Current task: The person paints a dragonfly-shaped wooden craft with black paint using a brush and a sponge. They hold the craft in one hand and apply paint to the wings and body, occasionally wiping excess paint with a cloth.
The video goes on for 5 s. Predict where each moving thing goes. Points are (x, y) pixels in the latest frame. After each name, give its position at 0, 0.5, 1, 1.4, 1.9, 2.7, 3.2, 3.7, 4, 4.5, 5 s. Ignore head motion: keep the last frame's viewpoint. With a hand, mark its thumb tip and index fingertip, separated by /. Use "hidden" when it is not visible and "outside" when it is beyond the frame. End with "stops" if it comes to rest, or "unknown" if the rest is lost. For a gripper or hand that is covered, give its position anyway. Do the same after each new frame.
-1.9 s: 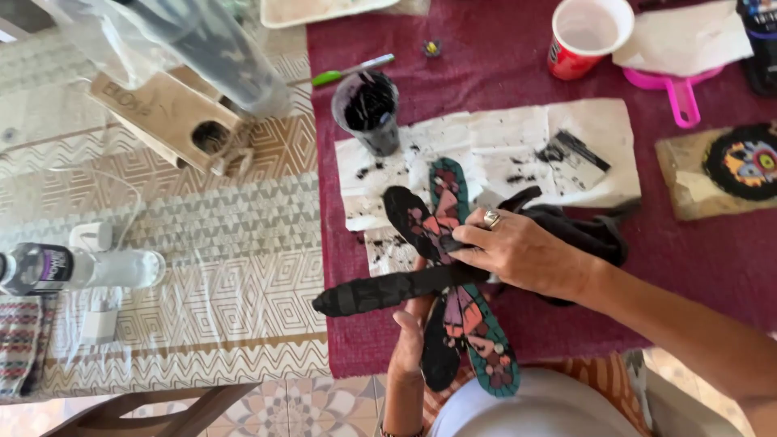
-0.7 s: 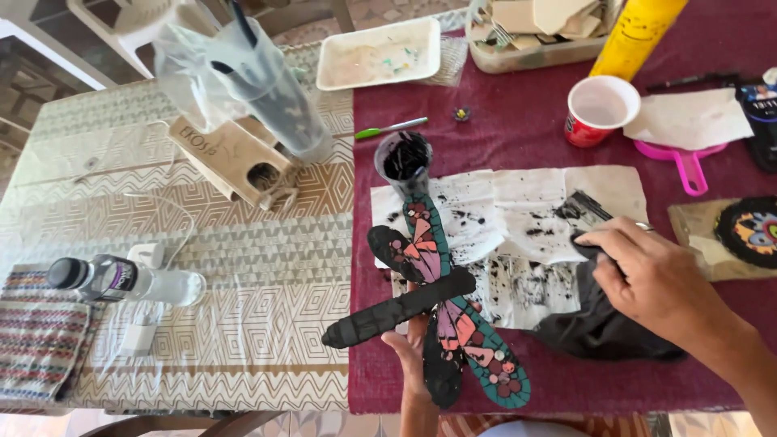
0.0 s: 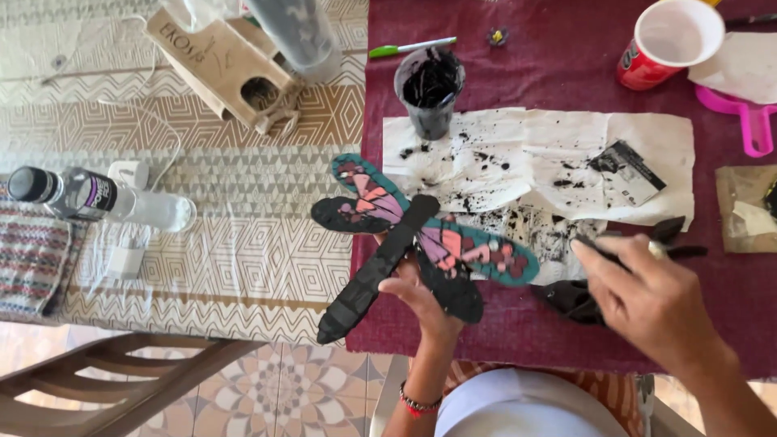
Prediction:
mosaic dragonfly craft: (404, 231) (388, 222) (404, 222) (391, 224) (388, 223) (371, 205) (392, 203) stops
black cloth: (595, 291) (671, 285) (636, 269) (639, 279) (640, 270) (644, 277) stops
blue-handled palette knife: hidden hidden hidden hidden hidden hidden hidden (419, 85) (428, 90) (436, 94) (463, 69)
left hand: (380, 288)/(386, 226) (371, 285)/(376, 221) (397, 268)/(420, 234) (411, 263)/(405, 249) (398, 278)/(376, 275) (357, 258)/(371, 200) (367, 252)/(366, 205) (366, 251)/(361, 205) stops
right hand: (591, 265)/(581, 244) (563, 268)/(561, 241) (502, 251)/(484, 251) (540, 220)/(521, 213) (523, 258)/(509, 252) (527, 125)/(525, 92) (447, 115)/(434, 103) (420, 91)/(414, 82) (438, 80)/(443, 85) (435, 82)/(431, 79) (490, 43)/(482, 42)

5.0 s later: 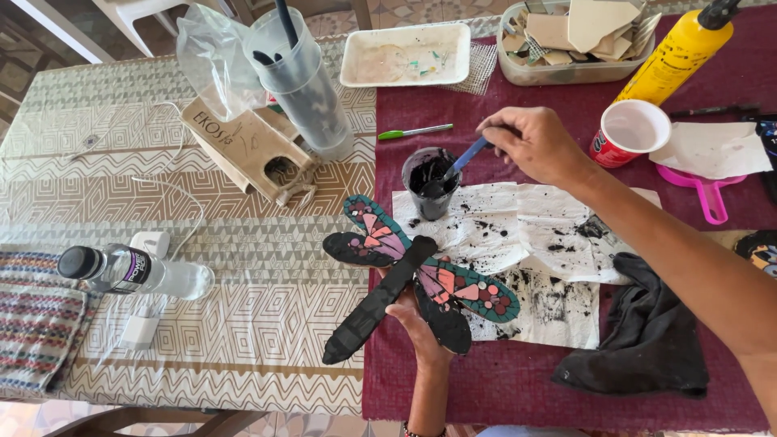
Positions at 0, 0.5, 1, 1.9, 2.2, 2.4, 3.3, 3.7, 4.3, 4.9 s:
blue-handled palette knife: (467, 155) (485, 151) (475, 253) (479, 263) (478, 264) (481, 252) (566, 292) (557, 299) (543, 309) (542, 309)
left hand: (386, 312)/(379, 266) (391, 305)/(392, 252) (383, 308)/(382, 253) (386, 314)/(383, 256) (386, 315)/(385, 254) (384, 314)/(382, 253) (377, 324)/(390, 262) (374, 321)/(382, 262) (369, 318)/(404, 254) (369, 317)/(400, 254)
right hand: (489, 137)/(482, 135) (524, 133)/(519, 130) (515, 235)/(508, 235) (515, 256)/(506, 258) (515, 257)/(508, 260) (527, 245)/(518, 247) (625, 306)/(624, 297) (602, 315)/(604, 307) (570, 330)/(574, 319) (567, 327)/(573, 319)

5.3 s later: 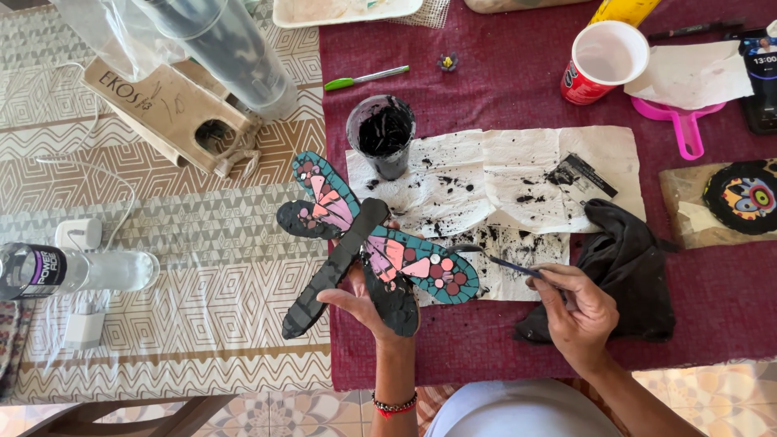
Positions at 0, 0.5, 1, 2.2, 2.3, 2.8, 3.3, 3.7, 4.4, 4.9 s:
mosaic dragonfly craft: (358, 237) (357, 237) (357, 237) (356, 238) (356, 236) (360, 239) (386, 264) (384, 284) (411, 306) (478, 291)
blue-handled palette knife: (510, 266) (503, 268) (499, 275) (499, 270) (499, 269) (524, 239) (437, 136) (396, 126) (410, 145) (410, 145)
left hand: (323, 296)/(355, 221) (321, 296)/(353, 222) (321, 296)/(356, 222) (321, 295)/(352, 224) (320, 296)/(352, 223) (334, 301)/(361, 228) (358, 332)/(355, 258) (344, 348)/(358, 261) (401, 317)/(453, 257) (406, 266)/(466, 245)
right hand: (535, 284)/(540, 278) (526, 288)/(531, 281) (513, 294)/(519, 286) (518, 291)/(524, 285) (519, 291)/(524, 285) (555, 265)/(561, 258) (475, 138)/(473, 128) (404, 124)/(399, 120) (583, 240)/(574, 218) (642, 218)/(559, 251)

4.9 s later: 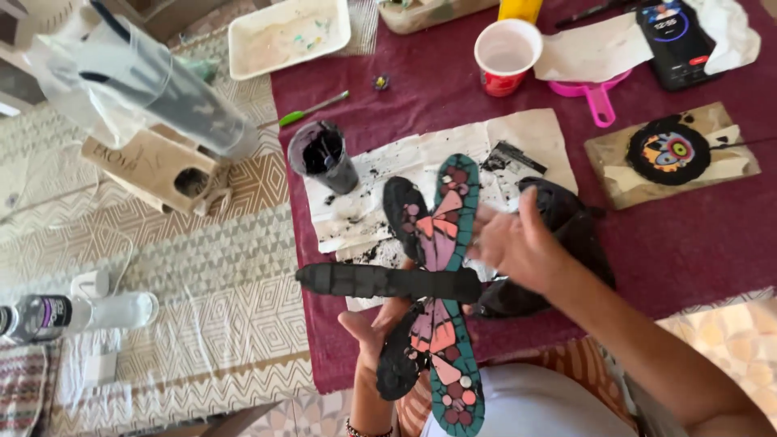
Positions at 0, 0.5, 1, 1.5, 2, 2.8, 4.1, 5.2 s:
mosaic dragonfly craft: (435, 284) (470, 278) (463, 256) (425, 273) (379, 280) (382, 287) (376, 290) (393, 287)
black cloth: (565, 249) (565, 249) (565, 249) (565, 249) (565, 249) (550, 257) (549, 182) (449, 209)
left hand: (363, 271)/(420, 244) (367, 275)/(455, 256) (389, 292)/(451, 282) (417, 320)/(440, 259) (338, 330)/(392, 259) (333, 322)/(402, 270) (335, 312)/(356, 258) (357, 318)/(393, 278)
right hand: (537, 190)/(474, 232) (550, 210)/(433, 209) (546, 217)/(452, 190) (464, 291)/(432, 228) (414, 346)/(388, 275) (566, 213)/(567, 199) (469, 203)/(454, 196) (396, 239)/(386, 250)

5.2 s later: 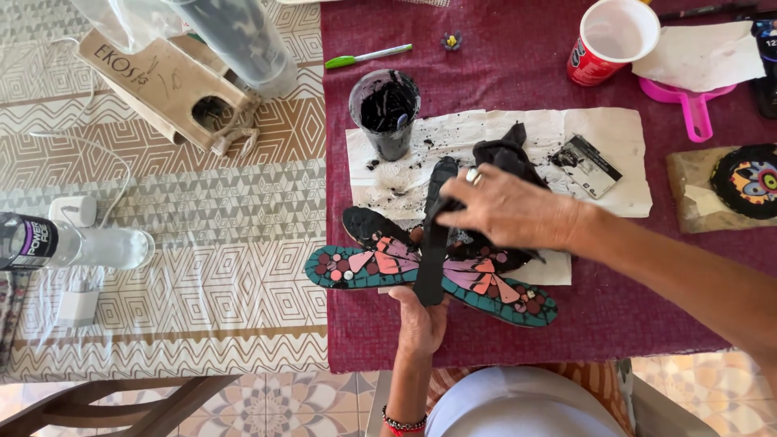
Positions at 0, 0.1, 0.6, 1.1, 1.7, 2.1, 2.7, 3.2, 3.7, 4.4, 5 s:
black cloth: (504, 194) (503, 189) (503, 189) (504, 196) (511, 186) (511, 183) (508, 184) (513, 180) (510, 183) (504, 182) (518, 188)
left hand: (388, 294)/(430, 258) (383, 289)/(437, 254) (386, 290)/(431, 263) (387, 294)/(420, 249) (383, 288)/(422, 234) (387, 287)/(426, 244) (387, 283)/(422, 251) (390, 278)/(418, 239) stops
right hand: (461, 218)/(442, 227) (455, 241)/(438, 248) (463, 232)/(432, 242) (486, 200)/(448, 215) (482, 213)/(442, 234) (477, 213)/(444, 234) (495, 173)/(444, 185) (482, 187)/(439, 196) (484, 209)/(436, 223) (491, 166)/(444, 177) (478, 188)/(441, 191)

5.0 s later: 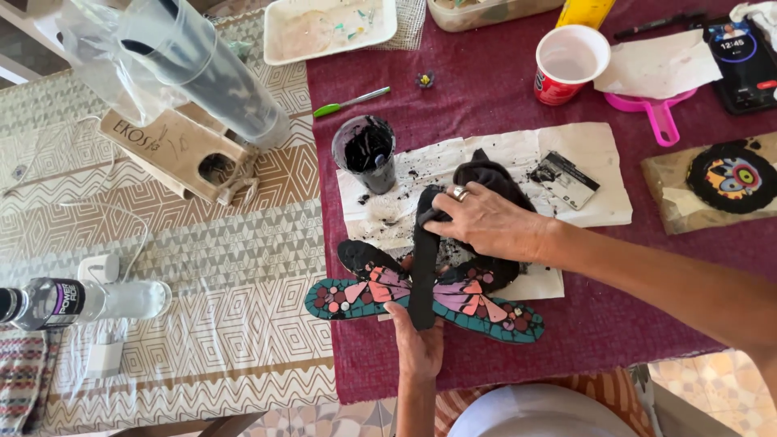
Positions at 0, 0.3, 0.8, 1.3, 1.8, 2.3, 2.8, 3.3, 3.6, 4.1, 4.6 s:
black cloth: (492, 212) (485, 200) (487, 198) (486, 202) (491, 207) (491, 208) (512, 209) (523, 185) (524, 176) (554, 187) (554, 187)
left hand: (387, 303)/(415, 264) (389, 303)/(413, 263) (387, 300)/(413, 271) (387, 300)/(409, 274) (387, 298)/(417, 274) (390, 301)/(412, 289) (386, 300)/(411, 301) (383, 299)/(402, 277) (375, 306)/(409, 265) (376, 332)/(389, 261) (375, 334)/(419, 260)
right hand: (463, 213)/(429, 220) (467, 197)/(428, 196) (455, 194)/(426, 190) (455, 202)/(433, 196) (459, 204)/(440, 198) (460, 203)/(443, 200) (477, 194)/(451, 193) (510, 204)/(485, 200) (498, 195)/(484, 175) (513, 212)/(517, 175) (579, 192)/(595, 163)

